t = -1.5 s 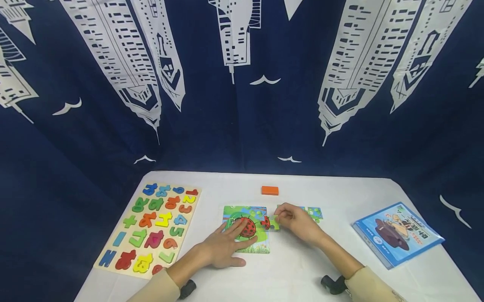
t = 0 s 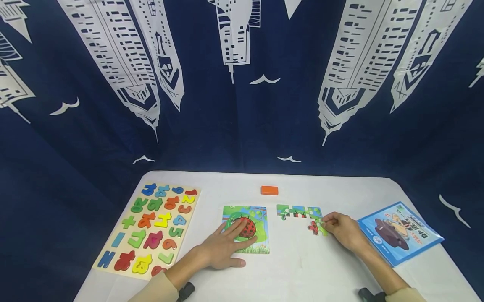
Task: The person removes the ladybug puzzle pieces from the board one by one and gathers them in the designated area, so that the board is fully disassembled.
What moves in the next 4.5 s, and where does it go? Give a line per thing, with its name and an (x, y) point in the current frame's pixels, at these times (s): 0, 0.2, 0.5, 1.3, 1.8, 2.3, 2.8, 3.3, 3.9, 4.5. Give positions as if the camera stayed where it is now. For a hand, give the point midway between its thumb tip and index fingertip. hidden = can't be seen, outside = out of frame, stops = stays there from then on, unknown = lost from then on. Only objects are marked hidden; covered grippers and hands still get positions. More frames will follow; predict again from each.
right hand: (328, 224) (328, 224) (328, 223) (328, 224) (328, 224) (322, 218) (279, 226) (255, 224) stops

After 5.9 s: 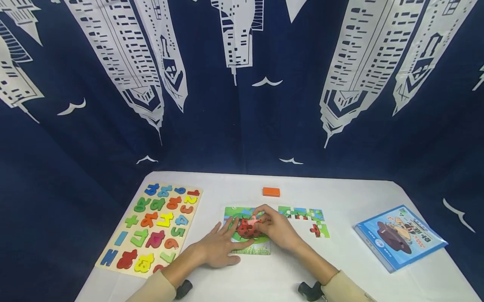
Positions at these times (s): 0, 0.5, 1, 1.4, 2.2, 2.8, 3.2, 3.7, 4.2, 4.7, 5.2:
red spotted jigsaw piece (ladybug body): (255, 225) (292, 228) (302, 228) stops
right hand: (259, 221) (295, 221) (307, 221) (307, 221) (307, 223) (307, 224) (306, 220) (276, 224) (245, 228) stops

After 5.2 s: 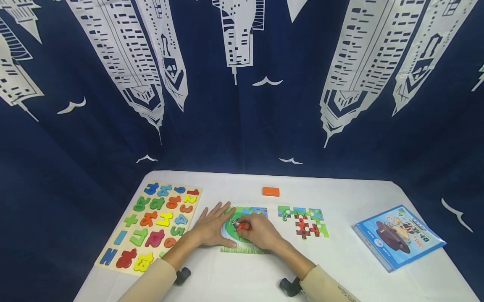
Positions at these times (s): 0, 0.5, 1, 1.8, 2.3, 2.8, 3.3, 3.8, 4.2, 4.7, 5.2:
green jigsaw edge piece (ladybug head): (231, 226) (232, 226) (232, 227) (232, 226) (232, 227) (236, 226) (270, 225) (284, 225) stops
right hand: (242, 227) (243, 226) (242, 226) (242, 227) (241, 227) (246, 225) (280, 222) (293, 223) stops

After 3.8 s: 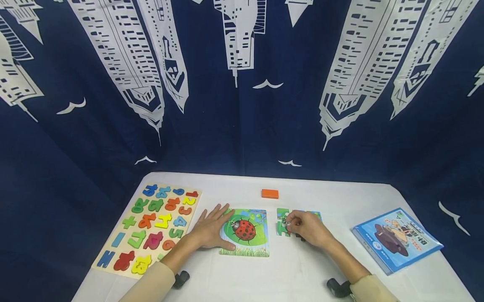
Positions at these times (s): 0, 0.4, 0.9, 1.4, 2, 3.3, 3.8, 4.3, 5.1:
light green grassy jigsaw corner piece: (261, 247) (261, 247) (261, 247) (261, 247) (261, 247) (260, 243) (284, 245) (322, 247) (324, 249)
right hand: (292, 225) (292, 226) (292, 226) (291, 226) (278, 233) (266, 238) (291, 236) (325, 239) (328, 241)

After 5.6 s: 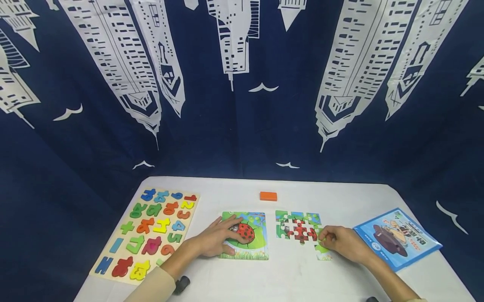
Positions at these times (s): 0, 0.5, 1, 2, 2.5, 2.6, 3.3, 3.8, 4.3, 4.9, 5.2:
grassy jigsaw edge piece (ladybug legs): (244, 251) (244, 251) (244, 251) (243, 249) (247, 244) (253, 243) (302, 248) (303, 249) (304, 251) stops
right hand: (326, 242) (323, 239) (282, 235) (253, 245) (258, 242) (264, 240) (311, 244) (311, 246) (312, 247) (305, 241) (277, 241)

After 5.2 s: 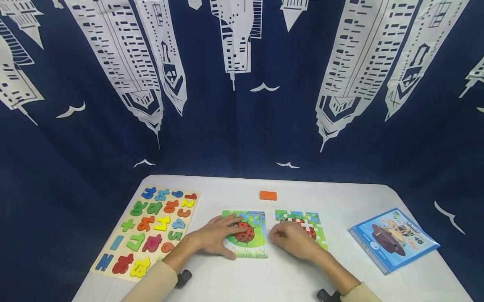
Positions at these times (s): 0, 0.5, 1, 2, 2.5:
pale green and white jigsaw corner piece: hidden (230, 246) (230, 243) (275, 243) (284, 248)
right hand: (276, 239) (240, 242) (236, 241) (279, 236) (287, 239)

